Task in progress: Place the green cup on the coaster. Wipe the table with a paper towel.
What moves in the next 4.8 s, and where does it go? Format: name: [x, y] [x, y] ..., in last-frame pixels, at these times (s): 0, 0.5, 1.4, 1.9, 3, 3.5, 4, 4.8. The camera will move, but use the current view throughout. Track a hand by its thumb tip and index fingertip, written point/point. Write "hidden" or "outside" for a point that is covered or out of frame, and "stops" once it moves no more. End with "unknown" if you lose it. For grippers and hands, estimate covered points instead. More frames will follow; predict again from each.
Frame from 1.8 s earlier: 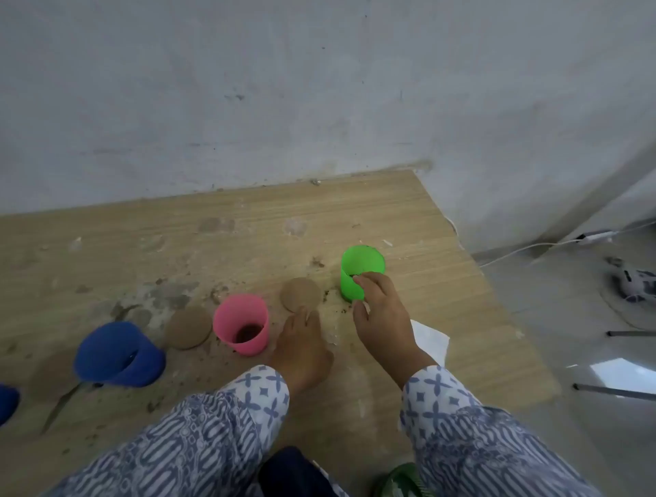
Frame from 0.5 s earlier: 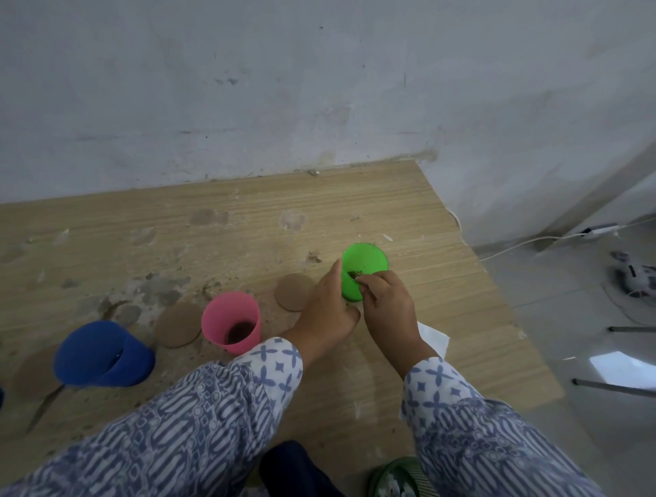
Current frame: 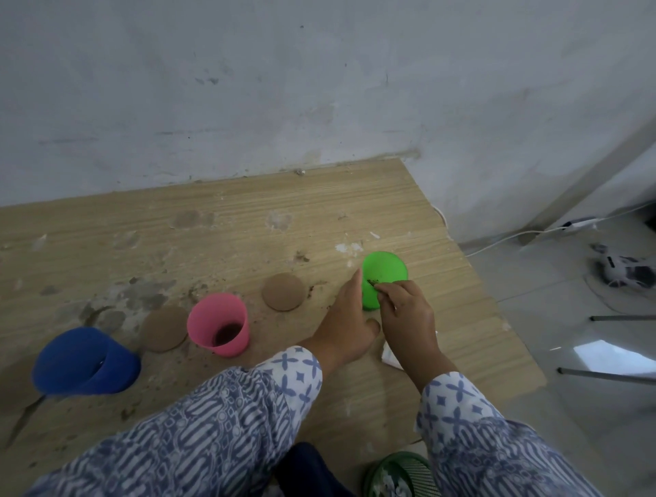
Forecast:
round brown coaster: [283, 292] [283, 292] [278, 287] [268, 280] stops
white paper towel: [393, 355] [393, 355] [393, 355] [393, 355] [418, 339] [417, 336] [417, 335] [432, 322]
left hand: [375, 318]/[359, 263] [338, 330]/[327, 282] [292, 344]/[286, 305] [293, 345]/[287, 301] [376, 376]/[392, 337] [377, 375]/[393, 338] [377, 376]/[394, 337] [402, 332]/[405, 328]
right hand: [383, 295]/[378, 287] [361, 296]/[355, 283] [292, 314]/[291, 296] [288, 306]/[283, 283] [404, 324]/[400, 309] [405, 321]/[398, 308] [406, 322]/[399, 310] [408, 335]/[401, 330]

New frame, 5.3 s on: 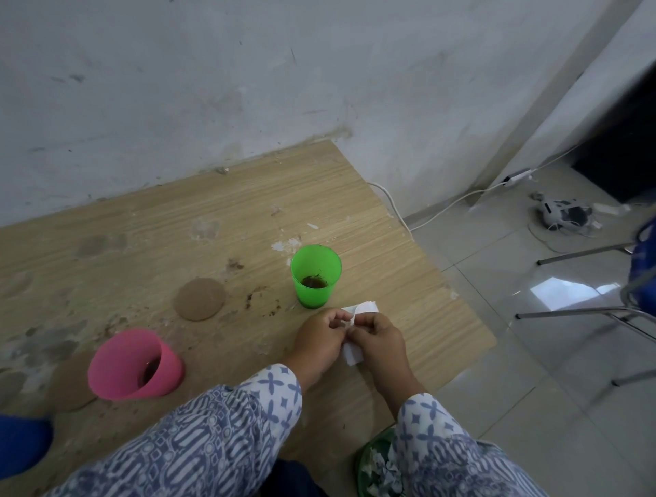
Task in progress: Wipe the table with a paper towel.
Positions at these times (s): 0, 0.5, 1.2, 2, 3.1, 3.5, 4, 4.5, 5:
white paper towel: [356, 324] [355, 324] [354, 324] [355, 329] [259, 341] [260, 319] [256, 293] [246, 288] [240, 305]
left hand: [347, 327]/[356, 320] [351, 326]/[352, 321] [347, 322]/[353, 325] [337, 321]/[338, 319] [256, 337]/[261, 329] [247, 360]/[250, 336] [251, 369]/[247, 345] [251, 369]/[248, 335] [251, 365]/[250, 332]
right hand: [350, 328]/[353, 321] [356, 327]/[353, 320] [355, 331]/[351, 326] [379, 327]/[374, 332] [274, 338]/[269, 324] [258, 337]/[265, 310] [251, 316]/[255, 302] [249, 307]/[244, 284] [248, 334]/[246, 319]

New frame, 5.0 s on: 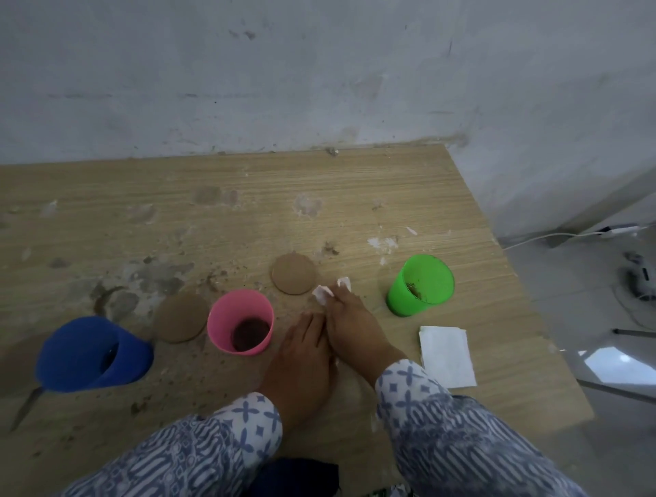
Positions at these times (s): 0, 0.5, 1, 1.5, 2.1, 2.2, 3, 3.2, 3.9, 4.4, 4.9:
white paper towel: [331, 291] [345, 302] [347, 301] [353, 296] [345, 282] [340, 295] [344, 282] [348, 304] [343, 281] [341, 292] [344, 304]
right hand: [332, 321]/[329, 305] [344, 323]/[336, 302] [343, 324]/[337, 301] [349, 316]/[348, 296] [340, 302]/[337, 284] [338, 320]/[333, 307] [343, 306]/[339, 291] [350, 326]/[343, 308] [342, 304]/[339, 294] [339, 319]/[333, 305] [338, 344]/[338, 321]

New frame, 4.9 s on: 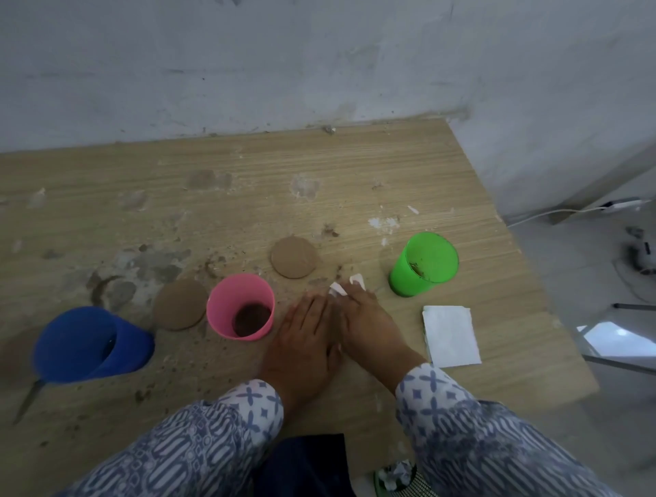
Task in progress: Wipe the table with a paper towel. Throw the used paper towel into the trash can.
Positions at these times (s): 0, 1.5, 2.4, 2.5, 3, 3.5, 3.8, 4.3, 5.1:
white paper towel: [345, 286] [355, 265] [352, 265] [340, 272] [337, 271] [342, 283] [353, 295] [351, 300] [380, 327]
left hand: [336, 342]/[329, 303] [334, 342]/[325, 303] [333, 343]/[325, 305] [334, 342]/[327, 302] [334, 341]/[327, 302] [335, 341]/[329, 302] [341, 333]/[340, 294] [350, 300]/[353, 290] [379, 322]/[380, 323]
right hand: [341, 326]/[341, 303] [348, 281]/[347, 265] [346, 285]/[345, 267] [337, 294]/[334, 283] [334, 291]/[329, 275] [337, 313]/[335, 301] [354, 308]/[346, 297] [353, 306]/[346, 295] [385, 332]/[382, 329]

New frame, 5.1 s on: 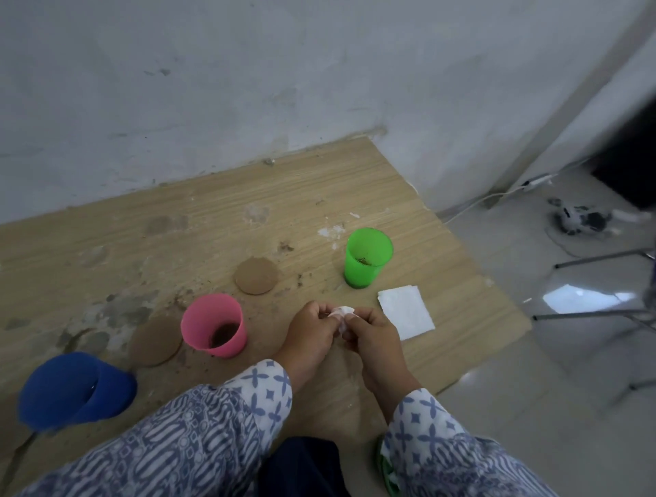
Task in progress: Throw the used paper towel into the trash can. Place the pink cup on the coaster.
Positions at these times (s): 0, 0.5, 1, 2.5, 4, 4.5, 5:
round brown coaster: [256, 276] [256, 276] [256, 276] [256, 276] [256, 276] [256, 275] [290, 281]
white paper towel: [341, 316] [412, 387] [467, 473] hidden hidden hidden hidden
left hand: [340, 312]/[341, 313] [412, 384]/[405, 381] [469, 468]/[466, 463] [445, 478]/[451, 458] [279, 298]/[251, 275] [271, 291]/[246, 280] [282, 300]/[265, 277]
right hand: [345, 318]/[343, 317] [414, 393]/[411, 387] [471, 484]/[471, 477] [463, 487]/[460, 477] [288, 278]/[282, 267] [267, 271]/[271, 260] [297, 285]/[300, 274]

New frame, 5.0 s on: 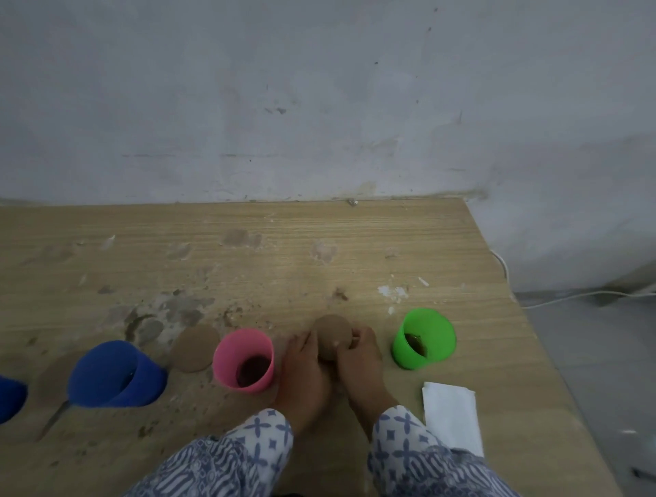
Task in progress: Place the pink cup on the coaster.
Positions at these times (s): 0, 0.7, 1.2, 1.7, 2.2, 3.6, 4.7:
green plastic cup: [423, 338] [423, 338] [423, 338] [423, 338] [417, 333] [352, 337] [352, 337]
round brown coaster: [332, 336] [348, 350] [348, 353] [347, 354] [347, 354] hidden hidden
left hand: [319, 352]/[310, 320] [332, 367]/[330, 336] [329, 368]/[329, 334] [416, 354]/[395, 311] [420, 351]/[405, 313] [346, 350]/[313, 307] [169, 387]/[160, 338]
right hand: [338, 341]/[345, 331] [353, 365]/[368, 343] [354, 368]/[366, 343] [426, 380]/[448, 360] [408, 354]/[426, 328] [360, 366]/[391, 313] [191, 391]/[196, 362]

